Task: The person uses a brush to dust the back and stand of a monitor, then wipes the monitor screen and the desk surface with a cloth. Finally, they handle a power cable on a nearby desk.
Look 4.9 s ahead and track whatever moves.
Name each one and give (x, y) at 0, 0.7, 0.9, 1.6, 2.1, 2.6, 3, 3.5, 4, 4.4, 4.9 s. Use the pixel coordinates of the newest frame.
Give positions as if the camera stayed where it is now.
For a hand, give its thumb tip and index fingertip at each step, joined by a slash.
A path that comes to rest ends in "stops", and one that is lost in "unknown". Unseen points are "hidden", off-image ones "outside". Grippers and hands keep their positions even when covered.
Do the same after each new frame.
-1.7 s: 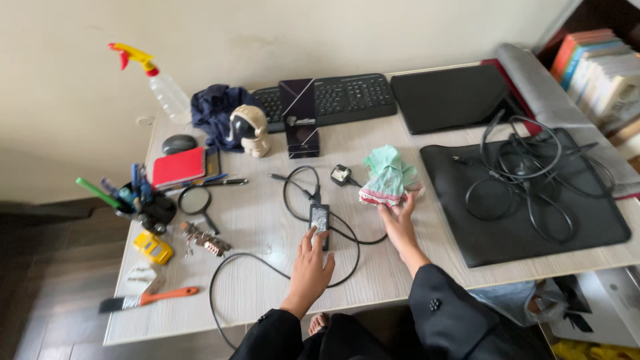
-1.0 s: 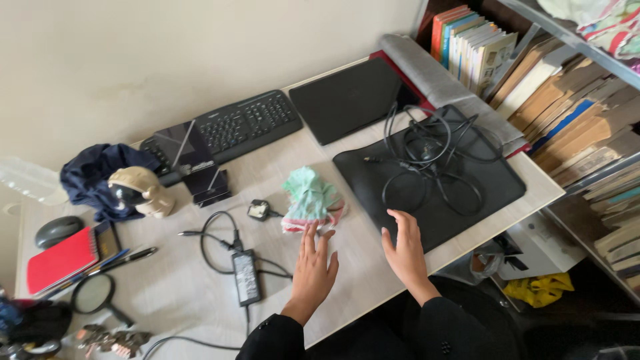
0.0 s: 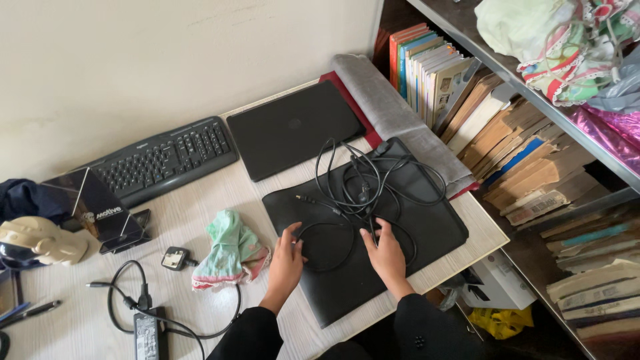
thick black power cord: (372, 200) (370, 198) (356, 208) (333, 218) (316, 235) (295, 250) (286, 253) (261, 224) (312, 230) (293, 232) (261, 243)
left hand: (299, 243)/(299, 226) (313, 234)/(305, 213) (330, 234)/(338, 227) (251, 218)/(266, 223) (274, 228)/(286, 223) (287, 250)/(293, 254) (271, 277)/(267, 285) (225, 250)/(240, 244) (299, 229)/(306, 218) (297, 233)/(310, 228) (245, 221)/(254, 228)
right hand: (365, 228)/(376, 221) (381, 242)/(376, 233) (339, 258)/(341, 244) (348, 262)/(350, 255) (302, 273)/(302, 269) (289, 279)/(297, 250) (311, 241)/(315, 231) (379, 206)/(387, 200) (329, 231)/(335, 233) (304, 254)/(310, 241) (343, 243)/(345, 238)

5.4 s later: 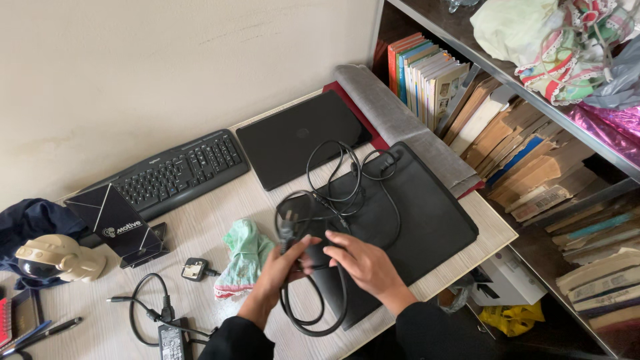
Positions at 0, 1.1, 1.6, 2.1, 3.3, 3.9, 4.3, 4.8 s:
thick black power cord: (315, 270) (288, 267) (295, 264) (304, 271) (297, 286) (245, 336) outside outside
left hand: (305, 240)/(314, 243) (284, 268)/(296, 276) (291, 266)/(301, 271) (289, 249)/(298, 245) (303, 275)/(301, 264) (244, 336)/(248, 321) outside outside
right hand: (335, 258)/(331, 248) (420, 212)/(404, 213) (437, 213)/(429, 207) (373, 237)/(360, 229) (309, 264)/(298, 253) (258, 277)/(251, 278) outside outside

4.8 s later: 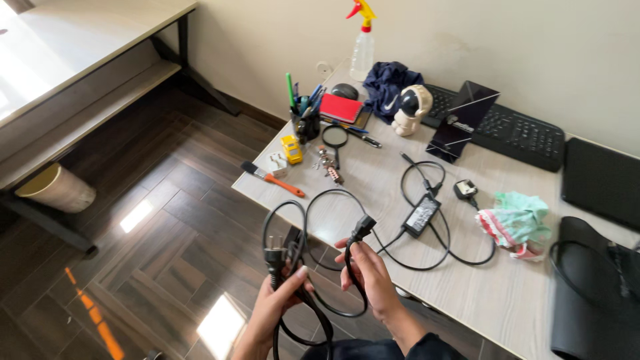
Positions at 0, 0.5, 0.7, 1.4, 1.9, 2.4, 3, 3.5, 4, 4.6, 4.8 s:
thick black power cord: (305, 280) (250, 265) (243, 250) (251, 219) (242, 207) (244, 223) (239, 224) (241, 227) (243, 224) (236, 224) (236, 222)
left hand: (300, 269)/(302, 271) (244, 245)/(247, 243) (239, 230)/(241, 229) (245, 203)/(251, 210) (239, 197)/(239, 204) (235, 212)/(244, 217) (224, 197)/(234, 208) (217, 193)/(225, 202) (220, 195)/(218, 206) (215, 184)/(231, 198) (233, 193)/(253, 195)
right hand: (357, 246)/(338, 247) (297, 220)/(279, 225) (288, 204)/(273, 209) (290, 185)/(276, 192) (270, 194)/(262, 205) (262, 206)/(254, 209) (279, 210)/(265, 219) (284, 206)/(281, 201) (275, 216)/(297, 205) (260, 206)/(255, 209) (243, 201)/(247, 201)

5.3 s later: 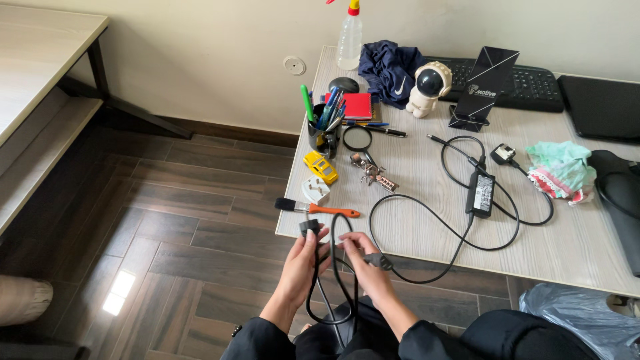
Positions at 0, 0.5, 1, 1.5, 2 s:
thick black power cord: (335, 275) (359, 261) (367, 252) stops
left hand: (309, 234)/(320, 225) (340, 217)/(346, 207) (323, 204)/(294, 176) (324, 196)/(299, 180) (312, 188)/(307, 178)
right hand: (345, 240)/(339, 236) (346, 233)/(341, 233) (357, 229)/(345, 236) (358, 229)/(345, 233) (357, 229)/(361, 249)

